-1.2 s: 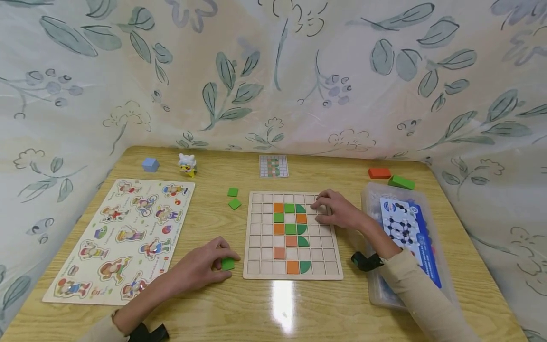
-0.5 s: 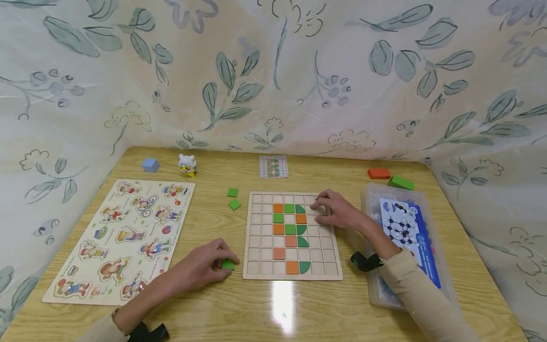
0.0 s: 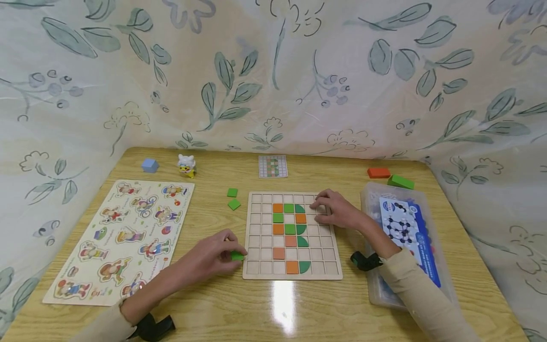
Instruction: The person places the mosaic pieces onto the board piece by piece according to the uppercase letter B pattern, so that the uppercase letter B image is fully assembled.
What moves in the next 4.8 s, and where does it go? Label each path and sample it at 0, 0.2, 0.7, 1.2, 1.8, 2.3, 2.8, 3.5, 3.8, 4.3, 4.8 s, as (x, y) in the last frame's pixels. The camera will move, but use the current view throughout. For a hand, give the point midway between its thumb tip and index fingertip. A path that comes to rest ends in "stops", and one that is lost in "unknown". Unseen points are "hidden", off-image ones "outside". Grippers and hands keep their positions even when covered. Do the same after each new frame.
green square tile: (238, 256) (249, 255) (291, 255) (304, 255) stops
left hand: (245, 262) (256, 260) (298, 261) (311, 262) (312, 259) (312, 260) (302, 254) (223, 196) (230, 190) (238, 193) (239, 193)

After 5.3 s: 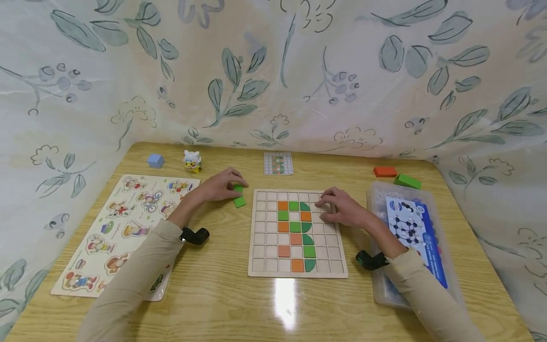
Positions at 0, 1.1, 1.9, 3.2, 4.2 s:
green square tile: (238, 189) (260, 225) (285, 237) hidden (283, 238)
left hand: (245, 192) (267, 232) (290, 246) (289, 245) (240, 197)

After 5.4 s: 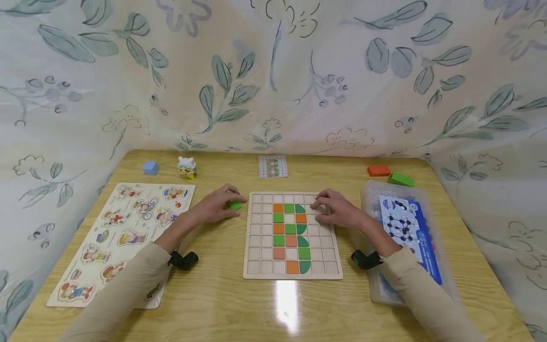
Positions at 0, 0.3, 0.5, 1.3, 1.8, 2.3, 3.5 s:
green square tile: (234, 205) (237, 206) (239, 207) (259, 222) (267, 231) (274, 256) (281, 265)
left hand: (243, 207) (244, 208) (246, 207) (268, 227) (275, 236) (281, 262) (281, 274)

